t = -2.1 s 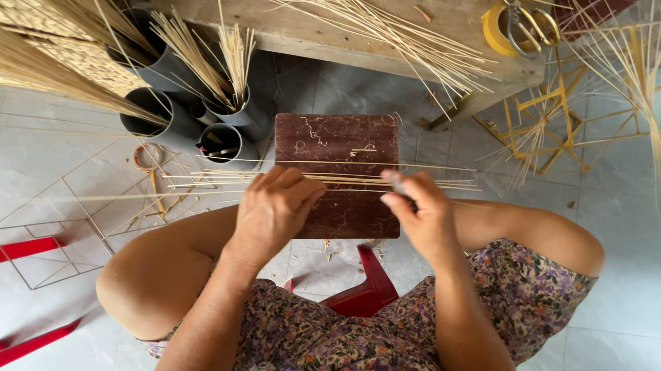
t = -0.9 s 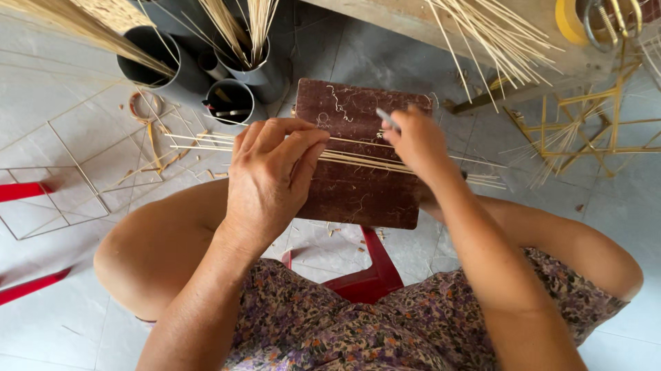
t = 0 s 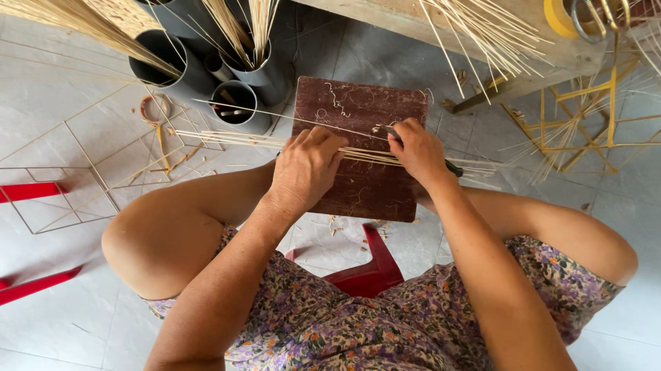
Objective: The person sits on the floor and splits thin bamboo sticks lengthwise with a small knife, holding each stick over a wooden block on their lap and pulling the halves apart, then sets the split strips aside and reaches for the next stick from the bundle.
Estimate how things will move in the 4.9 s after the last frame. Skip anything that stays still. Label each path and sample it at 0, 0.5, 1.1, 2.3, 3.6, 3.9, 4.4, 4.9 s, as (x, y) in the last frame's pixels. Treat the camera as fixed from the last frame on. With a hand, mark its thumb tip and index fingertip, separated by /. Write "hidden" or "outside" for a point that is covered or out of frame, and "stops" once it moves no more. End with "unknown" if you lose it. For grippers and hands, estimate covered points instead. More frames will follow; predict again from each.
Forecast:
small knife with black handle: (421, 148) (443, 139) (398, 202) (432, 195) (538, 191) (426, 206) (518, 193) (401, 201)
thin bamboo stick: (343, 130) (303, 154) (393, 157) (378, 163) (352, 149) (373, 159) (350, 155) (300, 177)
left hand: (344, 149)/(346, 139) (341, 145)/(341, 139) (358, 176)/(366, 165) (334, 175)/(342, 171) (312, 157)/(319, 155) (336, 169)/(342, 166) (312, 161)/(318, 157) (337, 188)/(341, 181)
right hand: (374, 122)/(386, 119) (423, 128)/(426, 120) (390, 174)/(381, 152) (435, 167)/(426, 144) (579, 158)/(589, 135) (428, 182)/(422, 147) (559, 158)/(568, 135) (371, 196)/(375, 185)

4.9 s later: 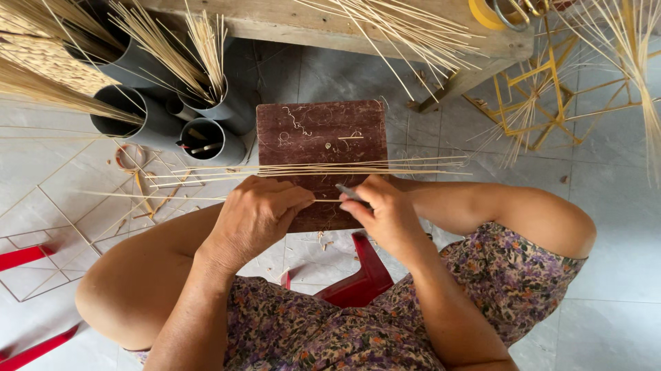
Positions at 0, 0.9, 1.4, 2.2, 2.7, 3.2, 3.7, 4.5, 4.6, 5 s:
small knife with black handle: (372, 206) (363, 215) (365, 217) (382, 213) (461, 187) (375, 213) (430, 204) (367, 213) (368, 206) (410, 197)
thin bamboo stick: (271, 200) (345, 132) (399, 154) (396, 157) (401, 162) (400, 151) (405, 144) (406, 147) (404, 152) (401, 158)
left hand: (305, 205)/(308, 197) (327, 180)/(328, 178) (331, 190)/(335, 182) (336, 199)/(342, 196) (326, 197)/(332, 192) (329, 193)/(333, 175) (323, 185)/(327, 167) (325, 187)/(333, 162) (327, 191)/(335, 163) (330, 186)/(331, 168)
right hand: (343, 206)/(345, 195) (339, 199)/(332, 192) (350, 194)/(340, 173) (373, 189)/(358, 171) (477, 156)/(477, 127) (362, 206)/(362, 162) (436, 183)/(431, 155) (373, 218)/(380, 168) (370, 210)/(373, 162) (406, 188)/(409, 146)

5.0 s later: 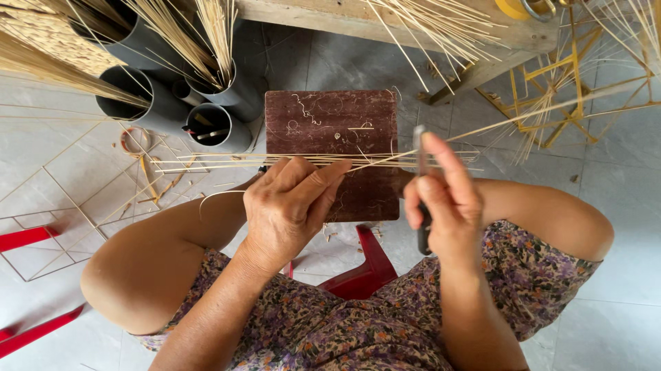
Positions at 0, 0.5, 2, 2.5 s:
small knife with black handle: (422, 192) (387, 196) (482, 191) (555, 188)
thin bamboo stick: (415, 151) (356, 172) (429, 165) (430, 144)
left hand: (340, 178)/(343, 159) (331, 189)/(351, 162) (357, 182)/(364, 171) (309, 160)/(312, 158)
right hand: (418, 183)/(423, 140) (383, 202)/(378, 160) (494, 185)/(508, 144) (584, 169)/(620, 136)

